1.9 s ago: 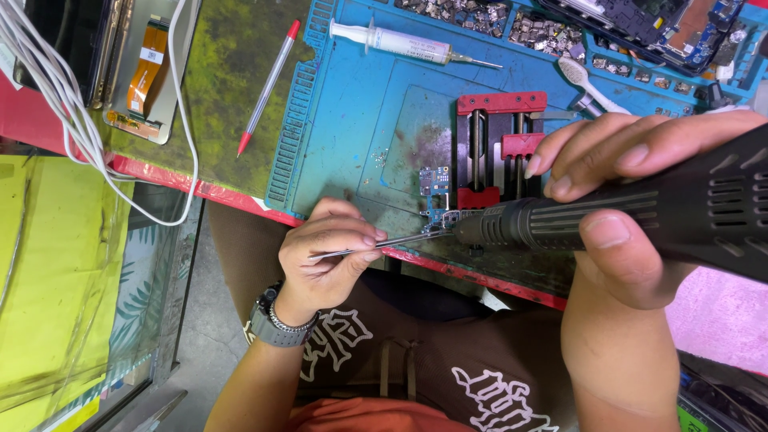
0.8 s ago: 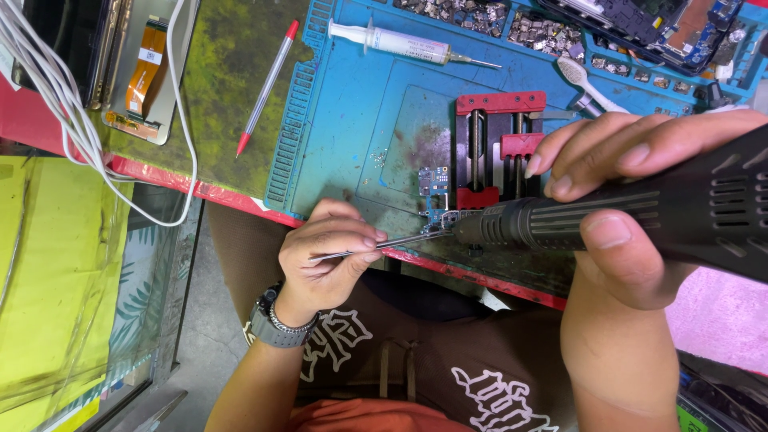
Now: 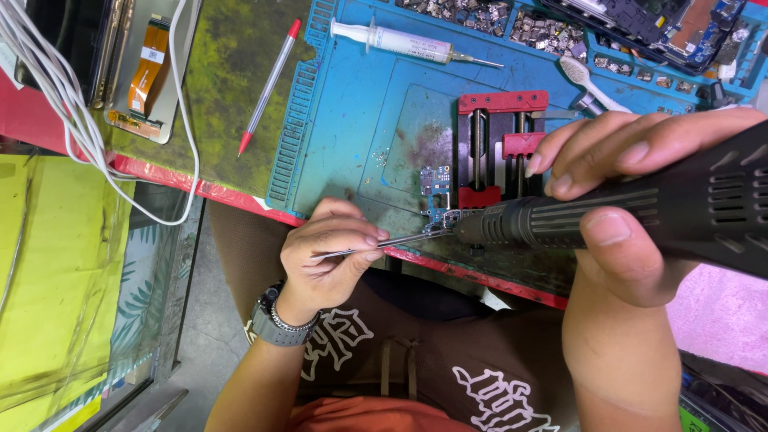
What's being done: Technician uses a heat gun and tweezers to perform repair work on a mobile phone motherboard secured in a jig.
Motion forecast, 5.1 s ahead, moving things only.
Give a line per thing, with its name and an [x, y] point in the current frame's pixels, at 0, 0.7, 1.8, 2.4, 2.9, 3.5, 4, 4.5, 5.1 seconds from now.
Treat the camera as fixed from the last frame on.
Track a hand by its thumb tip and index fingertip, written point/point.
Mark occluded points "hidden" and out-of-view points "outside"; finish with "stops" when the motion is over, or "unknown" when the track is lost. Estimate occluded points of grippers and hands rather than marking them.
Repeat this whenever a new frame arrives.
black heat gun: [636, 208] [638, 207] [644, 189] stops
right hand: [601, 211]/[646, 157] [606, 212]/[651, 159] [610, 189]/[652, 139] [606, 184]/[645, 136] [606, 185]/[649, 137] stops

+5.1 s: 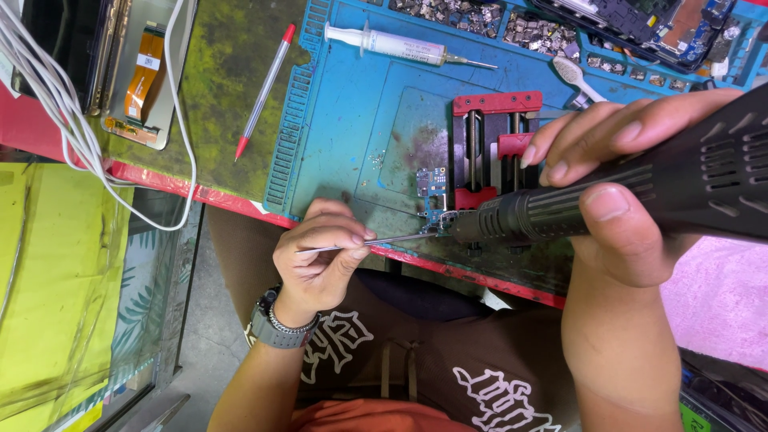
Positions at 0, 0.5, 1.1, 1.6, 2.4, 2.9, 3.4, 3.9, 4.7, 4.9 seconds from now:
metal tweezers: [367, 242] [367, 242] [366, 242] [366, 242] [367, 242] [366, 242] [366, 242] [354, 234] stops
left hand: [365, 247]/[360, 244] [366, 247]/[359, 244] [365, 247]/[359, 244] [365, 247]/[360, 244] [365, 247]/[359, 244] [365, 247]/[359, 244] [364, 246]/[357, 243] [352, 242]/[344, 236] [355, 238]/[349, 231] [355, 237]/[349, 229]
right hand: [594, 189]/[635, 140] [594, 193]/[632, 143] [594, 194]/[634, 143] [592, 193]/[631, 142] [597, 192]/[634, 142] [599, 190]/[637, 140] [600, 189]/[636, 140] [619, 182]/[654, 134] [616, 174]/[649, 134] [606, 179]/[644, 138]

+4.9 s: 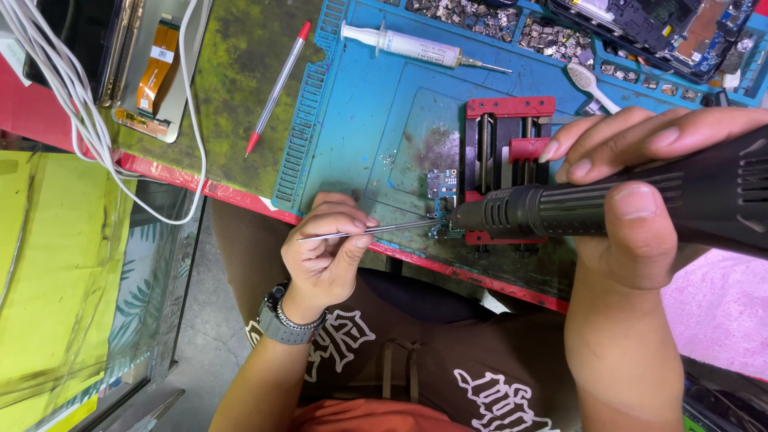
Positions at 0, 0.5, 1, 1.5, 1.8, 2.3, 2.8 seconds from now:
black heat gun: [646, 198] [636, 206] [598, 181] [594, 197] [597, 195] [605, 195] [619, 193]
right hand: [627, 186]/[667, 146] [715, 227]/[701, 150] [657, 212]/[591, 149] [573, 197]/[615, 116] [575, 190]/[671, 100] [584, 188]/[681, 98] [581, 188]/[694, 98]

